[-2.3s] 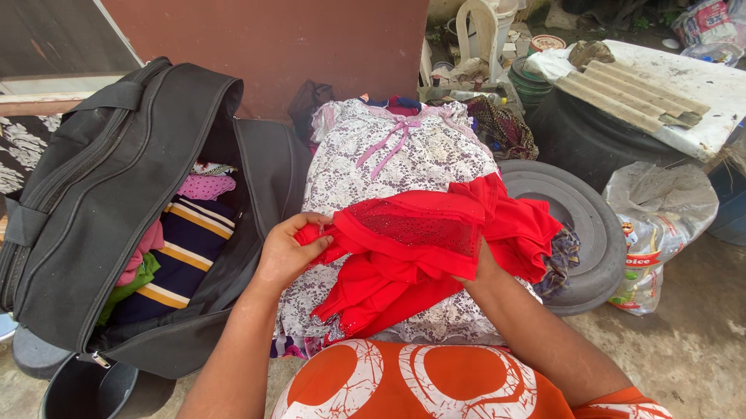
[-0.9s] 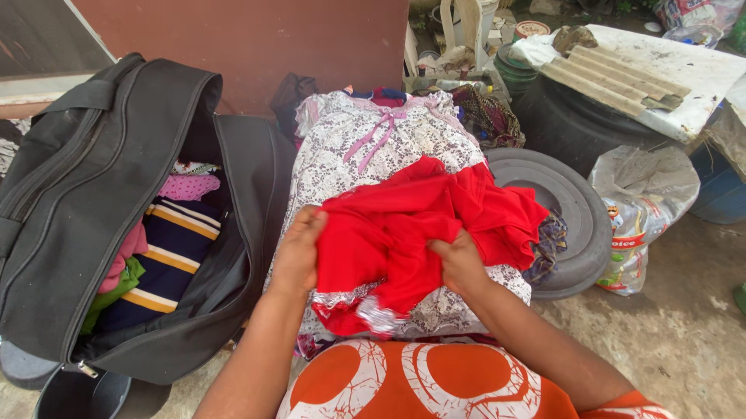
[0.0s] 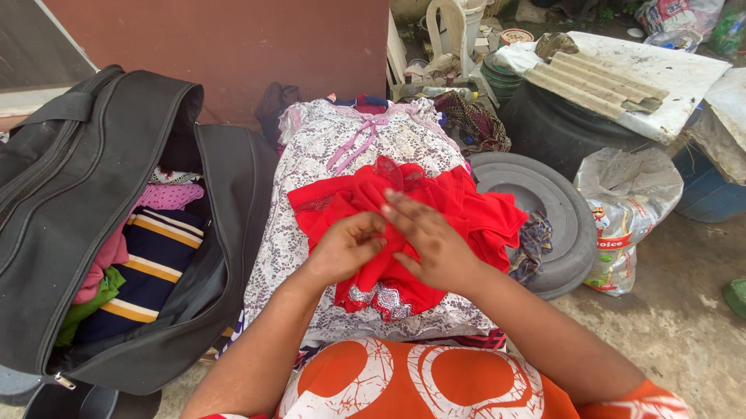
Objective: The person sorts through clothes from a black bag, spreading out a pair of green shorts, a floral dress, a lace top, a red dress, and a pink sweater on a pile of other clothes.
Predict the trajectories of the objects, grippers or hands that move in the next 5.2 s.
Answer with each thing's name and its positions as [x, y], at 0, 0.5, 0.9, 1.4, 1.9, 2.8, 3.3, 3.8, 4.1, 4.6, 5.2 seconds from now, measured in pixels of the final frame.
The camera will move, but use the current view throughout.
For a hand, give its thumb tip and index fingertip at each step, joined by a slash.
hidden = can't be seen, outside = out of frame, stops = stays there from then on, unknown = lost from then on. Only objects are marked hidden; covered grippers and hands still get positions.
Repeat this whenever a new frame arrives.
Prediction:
red dress with white lace trim: [396, 233] [394, 232] [406, 235] [438, 284] outside [329, 410] [359, 367] [438, 242] [428, 200] [410, 189] [376, 212]
left hand: [379, 239]/[382, 229] [408, 333]/[375, 317] [374, 299]/[373, 295] [306, 312]/[277, 271] [187, 300]/[201, 282] [148, 344]/[135, 331] [137, 300]/[127, 279] [235, 144]/[214, 123] [304, 113]/[276, 79] [343, 160]/[295, 90] [350, 142]/[337, 128]
right hand: [398, 254]/[393, 205] [394, 206]/[386, 205] [445, 177]/[442, 175] [592, 198]/[596, 184] [636, 358]/[661, 360] [547, 334]/[548, 324] [584, 298]/[595, 299] [621, 115]/[659, 108] [594, 66]/[614, 61] [557, 75]/[571, 79] [426, 158]/[435, 153]

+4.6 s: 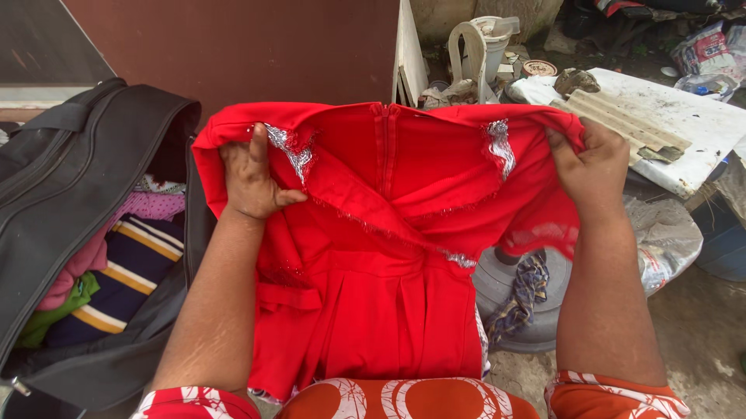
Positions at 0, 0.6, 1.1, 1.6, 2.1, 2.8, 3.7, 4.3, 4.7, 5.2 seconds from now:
red dress with white lace trim: [373, 239] [355, 247] [355, 241] [347, 241] [346, 251] [337, 251] stops
pink ribbed sweater: [79, 265] [79, 265] [79, 265] [79, 265] [79, 265] [79, 265] hidden hidden [116, 283] [122, 265]
left hand: [309, 199]/[257, 127] [336, 172]/[326, 156] [339, 177]/[335, 157] [282, 278]/[292, 243] [291, 285]/[289, 266] [315, 347]/[304, 306] [113, 365]/[125, 336] [78, 302]/[64, 282] [101, 290]/[98, 285] [114, 297]/[91, 278]
right hand: [551, 129]/[566, 134] [413, 196]/[424, 191] [406, 219]/[413, 200] [363, 292]/[362, 254] [377, 301]/[380, 259] [391, 319]/[385, 280] [270, 323]/[259, 296] [158, 360]/[155, 322] [164, 357]/[170, 319] [165, 353]/[177, 321]

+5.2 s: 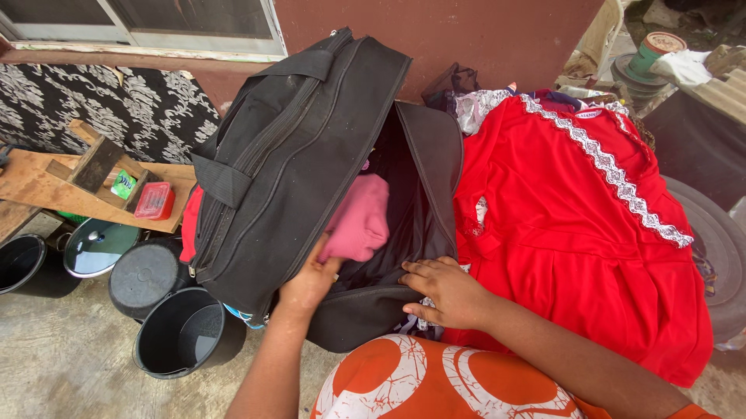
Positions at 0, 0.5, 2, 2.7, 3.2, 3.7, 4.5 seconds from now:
pink ribbed sweater: [358, 219] [379, 248] [467, 299] [570, 379] [669, 399] [628, 391] [600, 410]
left hand: [340, 249]/[327, 228] [319, 274]/[333, 238] [376, 275]/[395, 251] [585, 340]/[592, 338] outside/[603, 397] [573, 374]/[571, 350] [557, 416]/outside
right hand: [408, 311]/[405, 280] [418, 311]/[416, 276] [633, 311]/[630, 302] [627, 377]/[590, 353] [713, 408]/[676, 373] outside/[677, 402] [683, 385]/[706, 369]

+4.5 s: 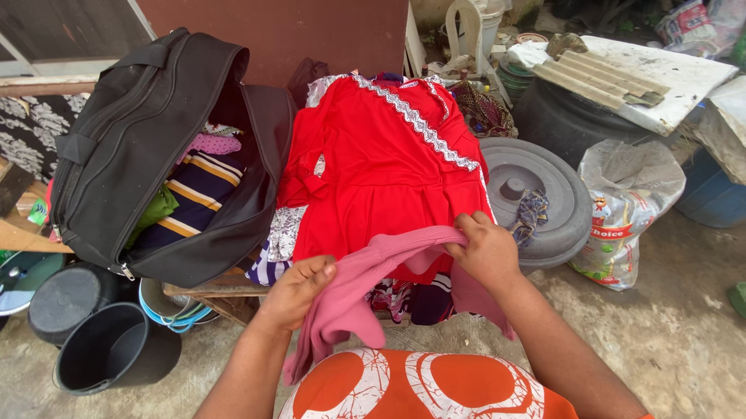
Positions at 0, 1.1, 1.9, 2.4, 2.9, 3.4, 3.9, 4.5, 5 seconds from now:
pink ribbed sweater: [379, 268] [325, 302] [315, 330] [347, 297] [360, 268] [388, 280] [388, 274] [291, 299] [284, 294]
left hand: [333, 270]/[341, 283] [316, 368]/[318, 317] [313, 349]/[328, 340] [263, 267]/[270, 258] [268, 263]/[278, 229] [370, 338]/[364, 319] [375, 320]/[421, 337] [245, 305]/[290, 270] [219, 332]/[225, 277]
right hand: [449, 245]/[459, 228] [317, 328]/[290, 318] [325, 355]/[337, 350] [460, 283]/[436, 261] [500, 255]/[492, 218] [411, 290]/[417, 209] [383, 345]/[382, 269] [366, 340]/[370, 321] [393, 286]/[378, 254]

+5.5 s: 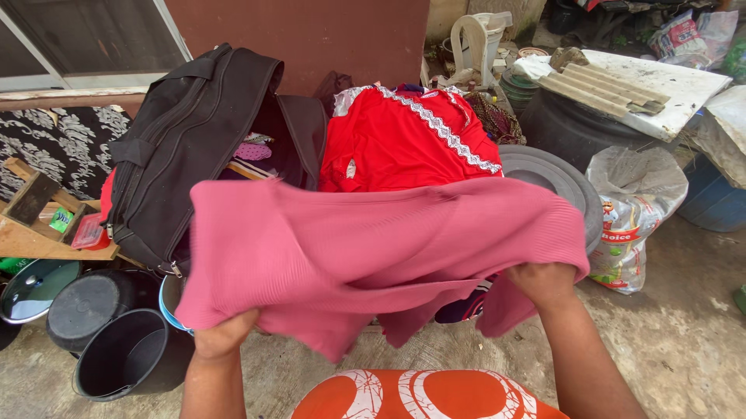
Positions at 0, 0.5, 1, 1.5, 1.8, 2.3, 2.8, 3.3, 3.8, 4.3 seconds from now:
pink ribbed sweater: [379, 250] [452, 249] [469, 210] [468, 160] [462, 120] [426, 156] [417, 163] [410, 159] [410, 162] [414, 175]
left hand: [256, 307]/[241, 263] [301, 244]/[291, 214] [317, 179]/[304, 152] [333, 85]/[319, 63] [358, 21]/[341, 2] [371, 83]/[353, 84] [376, 136]/[363, 122] [338, 138]/[324, 97] [336, 144]/[334, 137] [360, 182]/[356, 172]
right hand: [494, 254]/[508, 227] [579, 238]/[607, 212] [621, 238]/[605, 178] [626, 104]/[626, 86] [621, 54]/[629, 34] [509, 94]/[508, 101] [491, 146]/[502, 140] [402, 161]/[403, 138] [402, 163]/[402, 141] [408, 169]/[407, 145]

